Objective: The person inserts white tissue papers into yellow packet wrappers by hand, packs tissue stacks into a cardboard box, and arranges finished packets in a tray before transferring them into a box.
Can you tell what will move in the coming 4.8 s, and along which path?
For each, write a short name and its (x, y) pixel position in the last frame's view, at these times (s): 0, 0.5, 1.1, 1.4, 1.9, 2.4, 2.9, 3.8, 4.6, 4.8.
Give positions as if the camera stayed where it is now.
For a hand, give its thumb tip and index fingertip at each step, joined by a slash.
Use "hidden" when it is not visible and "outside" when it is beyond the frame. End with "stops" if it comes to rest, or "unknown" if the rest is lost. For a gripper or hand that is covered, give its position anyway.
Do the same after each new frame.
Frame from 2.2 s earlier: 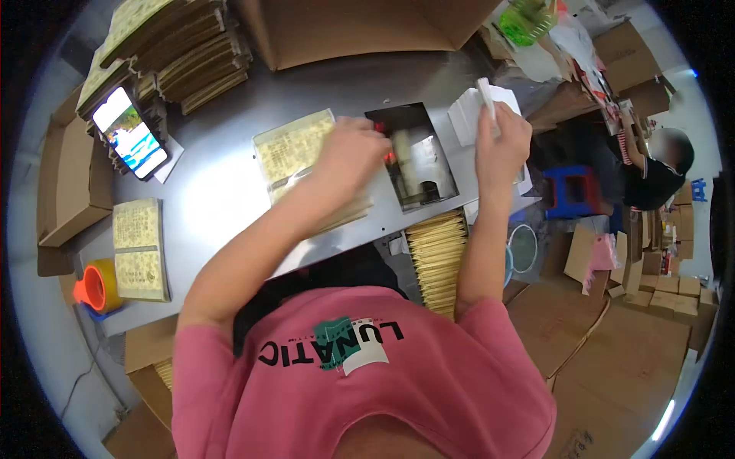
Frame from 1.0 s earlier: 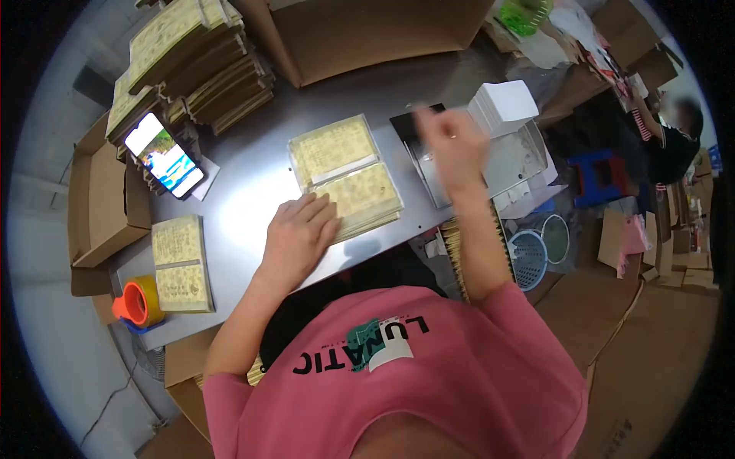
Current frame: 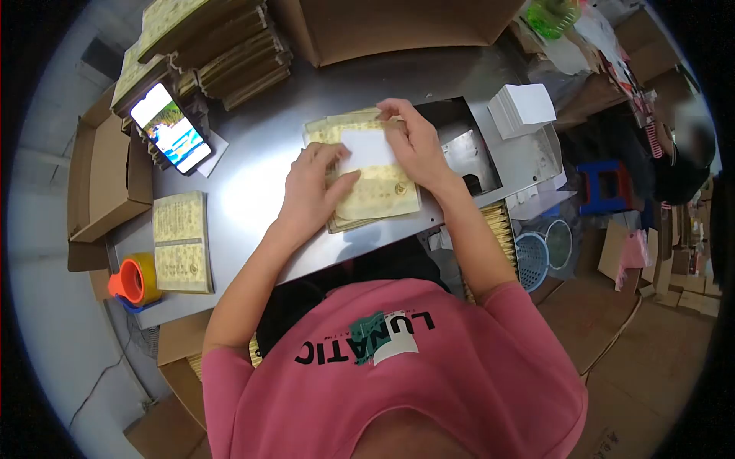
yellow packet wrapper: (371, 168) (363, 171) (447, 150) (452, 156) (461, 167) hidden hidden hidden hidden hidden
yellow packet wrapper: hidden hidden (352, 159) (352, 159) (353, 163) (351, 162) (356, 161) (362, 172) (442, 161) (461, 160)
white tissue bundle: (367, 148) (365, 167) hidden hidden hidden hidden hidden hidden hidden hidden
white tissue bundle: hidden hidden (534, 98) (533, 98) (364, 193) (351, 165) hidden hidden hidden hidden
white tissue bundle: hidden hidden hidden hidden hidden hidden (528, 100) (356, 155) hidden hidden
left hand: (356, 180)/(347, 169) (360, 201)/(350, 180) (434, 159)/(437, 152) (435, 154)/(437, 146) (336, 156)/(342, 137) (347, 225)/(337, 191) (344, 178)/(341, 173) (347, 180)/(338, 172) (446, 161)/(446, 159) (379, 156)/(378, 155)
right hand: (390, 124)/(382, 123) (378, 179)/(376, 159) (520, 100)/(522, 104) (522, 109)/(524, 109) (379, 209)/(352, 208) (350, 190)/(341, 161) (517, 106)/(521, 112) (374, 132)/(369, 132) (522, 111)/(524, 111) (509, 115)/(516, 103)

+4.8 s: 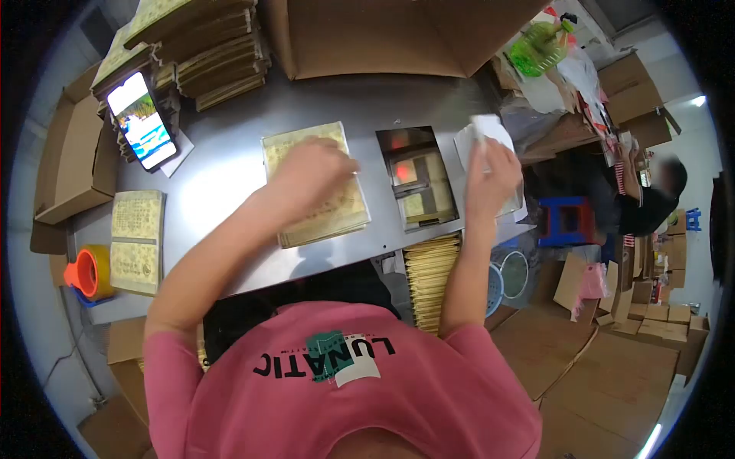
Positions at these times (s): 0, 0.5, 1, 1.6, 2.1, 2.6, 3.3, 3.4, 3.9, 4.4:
yellow packet wrapper: (316, 184) (307, 177) (313, 180) (313, 180) (316, 180) (317, 180) (328, 195) (328, 195) (382, 185) hidden
yellow packet wrapper: hidden hidden hidden hidden hidden hidden hidden hidden (299, 175) (335, 190)
white tissue bundle: (490, 133) (320, 187) (311, 182) hidden hidden hidden hidden hidden hidden hidden
white tissue bundle: hidden hidden hidden (494, 139) (492, 139) (493, 140) (327, 168) (322, 186) hidden hidden
left hand: (339, 178)/(338, 177) (290, 183)/(306, 158) (297, 250)/(293, 220) (303, 201)/(300, 188) (305, 202)/(294, 198) (305, 202)/(295, 197) (315, 198)/(305, 195) (316, 202)/(304, 196) (383, 195)/(381, 187) (321, 171)/(321, 138)
right hand: (475, 149)/(484, 138) (326, 214)/(302, 187) (308, 205)/(307, 186) (477, 146)/(479, 143) (475, 148)/(479, 144) (483, 147)/(483, 146) (342, 150)/(341, 155) (327, 169)/(335, 172) (477, 141)/(481, 143) (481, 147)/(482, 147)

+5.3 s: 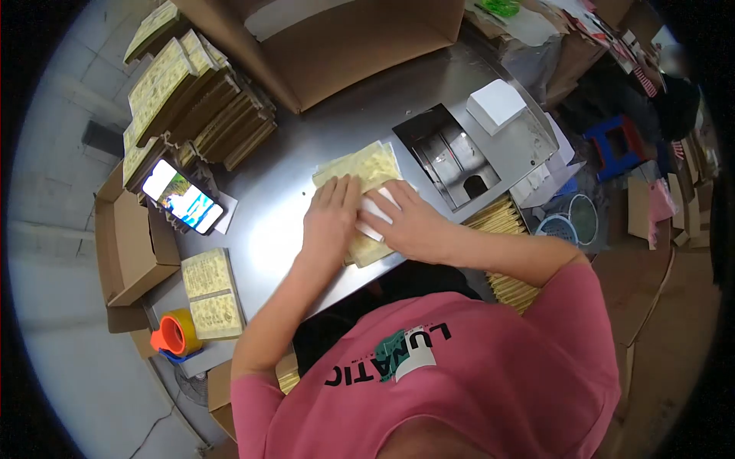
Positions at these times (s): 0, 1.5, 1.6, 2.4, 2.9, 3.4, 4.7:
yellow packet wrapper: (362, 195) (360, 199) (361, 200) (419, 169) hidden hidden hidden
yellow packet wrapper: hidden hidden hidden (352, 199) (366, 199) (357, 193) (364, 188)
white tissue bundle: hidden (347, 160) (364, 179) hidden hidden hidden hidden
white tissue bundle: hidden hidden hidden (492, 103) (396, 156) (378, 199) hidden
left hand: (347, 208)/(352, 179) (355, 203)/(348, 200) (354, 210)/(347, 208) (418, 182)/(418, 170) (352, 210)/(353, 201) (357, 238)/(352, 208) (351, 205)/(345, 199)
right hand: (389, 238)/(359, 218) (379, 164)/(370, 163) (379, 168)/(372, 173) (485, 107)/(487, 105) (414, 179)/(409, 166) (379, 226)/(356, 201) (421, 126)/(416, 121)

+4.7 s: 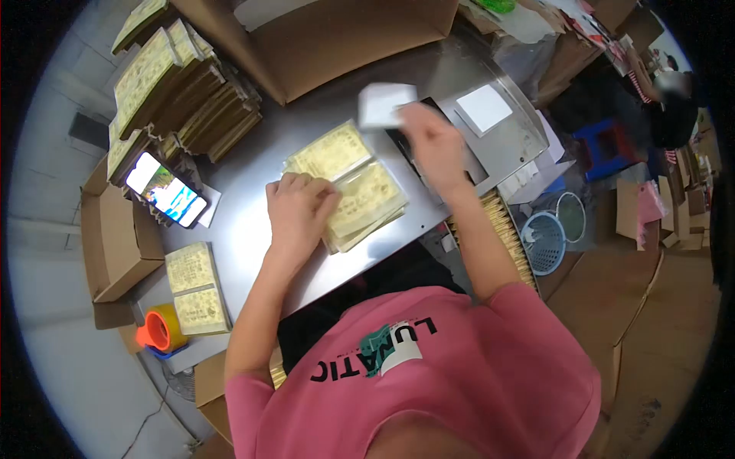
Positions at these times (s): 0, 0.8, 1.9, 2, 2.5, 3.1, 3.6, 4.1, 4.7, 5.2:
yellow packet wrapper: (348, 181) (359, 191) (466, 176) (466, 176) hidden hidden hidden hidden hidden hidden
yellow packet wrapper: hidden hidden (338, 179) (338, 180) (334, 185) (334, 185) (344, 183) (335, 190) (330, 196) (340, 196)
white tissue bundle: hidden (482, 105) (352, 217) (352, 216) (342, 195) hidden hidden hidden hidden hidden
white tissue bundle: hidden hidden hidden hidden hidden hidden (485, 104) (309, 164) (309, 157) (329, 162)
left hand: (335, 198)/(329, 192) (345, 204)/(337, 201) (322, 186)/(326, 173) (322, 191)/(325, 178) (334, 237)/(328, 207) (335, 232)/(329, 217) (327, 202)/(322, 200) (332, 198)/(325, 193) (327, 198)/(319, 197) (331, 199)/(323, 198)
right hand: (408, 119)/(404, 114) (467, 107)/(475, 102) (368, 233)/(347, 230) (368, 238)/(345, 235) (351, 213)/(333, 191) (431, 121)/(441, 117) (476, 109)/(478, 107) (359, 154)/(346, 157) (314, 159)/(322, 150) (320, 153)/(332, 141)

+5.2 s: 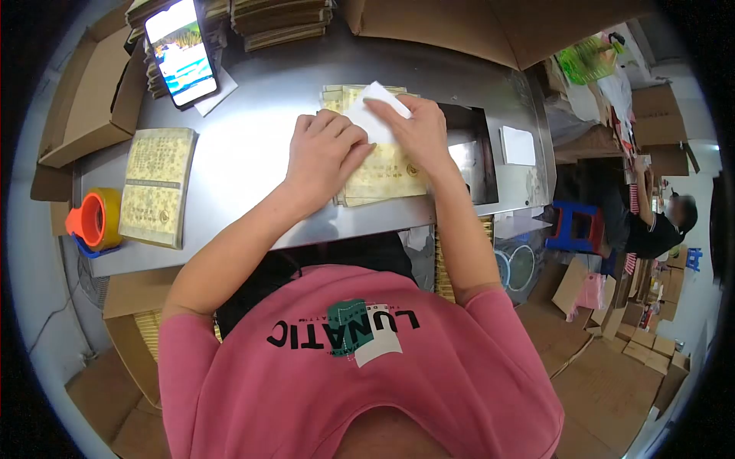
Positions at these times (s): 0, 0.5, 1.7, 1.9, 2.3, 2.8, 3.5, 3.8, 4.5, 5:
yellow packet wrapper: (381, 151) (381, 145) (469, 168) (469, 168) hidden hidden hidden hidden hidden hidden
yellow packet wrapper: hidden hidden (391, 144) (384, 149) (374, 148) (374, 138) (375, 138) (380, 134) stops
white tissue bundle: hidden hidden (516, 140) (517, 139) (415, 149) (376, 161) hidden hidden hidden hidden
white tissue sheet: hidden hidden hidden hidden (523, 145) (523, 145) (523, 145) (519, 139) (257, 80) (257, 80)
left hand: (366, 150)/(359, 145) (368, 161)/(355, 145) (384, 140)/(383, 120) (370, 153)/(373, 128) (363, 147)/(369, 136) (325, 189)/(343, 157) (346, 215)/(348, 182) (347, 222)/(343, 193) (373, 201)/(392, 158) outside
right hand: (378, 100)/(388, 96) (389, 148)/(387, 141) (515, 149)/(512, 146) (517, 148)/(514, 145) (433, 173)/(425, 153) (371, 193)/(354, 160) (351, 158)/(358, 129) (495, 135)/(523, 129) (425, 22)/(429, 7) outside

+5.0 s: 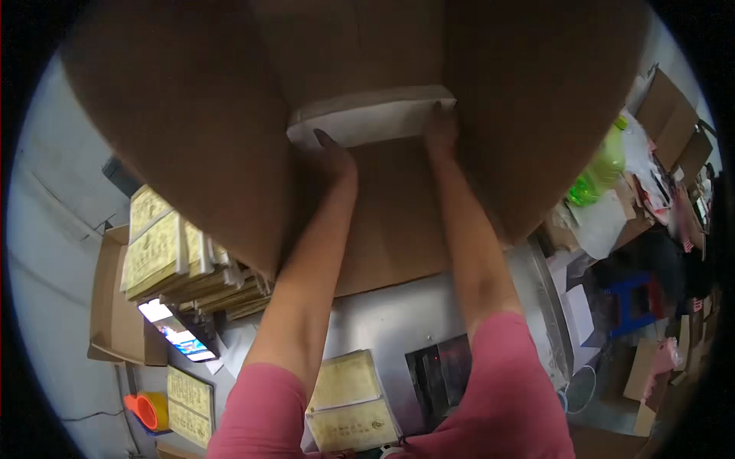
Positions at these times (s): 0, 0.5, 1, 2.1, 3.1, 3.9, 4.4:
long white tissue stack: (373, 119) (371, 118) (372, 118) (415, 243) (425, 256) (407, 264) (407, 231)
left hand: (321, 130)/(296, 144) (319, 117)/(290, 114) (345, 103)/(314, 93) (358, 243)/(334, 199) (370, 243)/(342, 210) (454, 256)/(453, 213) (416, 246)/(368, 227)
right hand: (422, 113)/(436, 112) (423, 89)/(443, 85) (401, 110)/(420, 80) (474, 227)/(472, 180) (495, 259)/(515, 238) (468, 272)/(519, 241) (477, 238)/(506, 212)

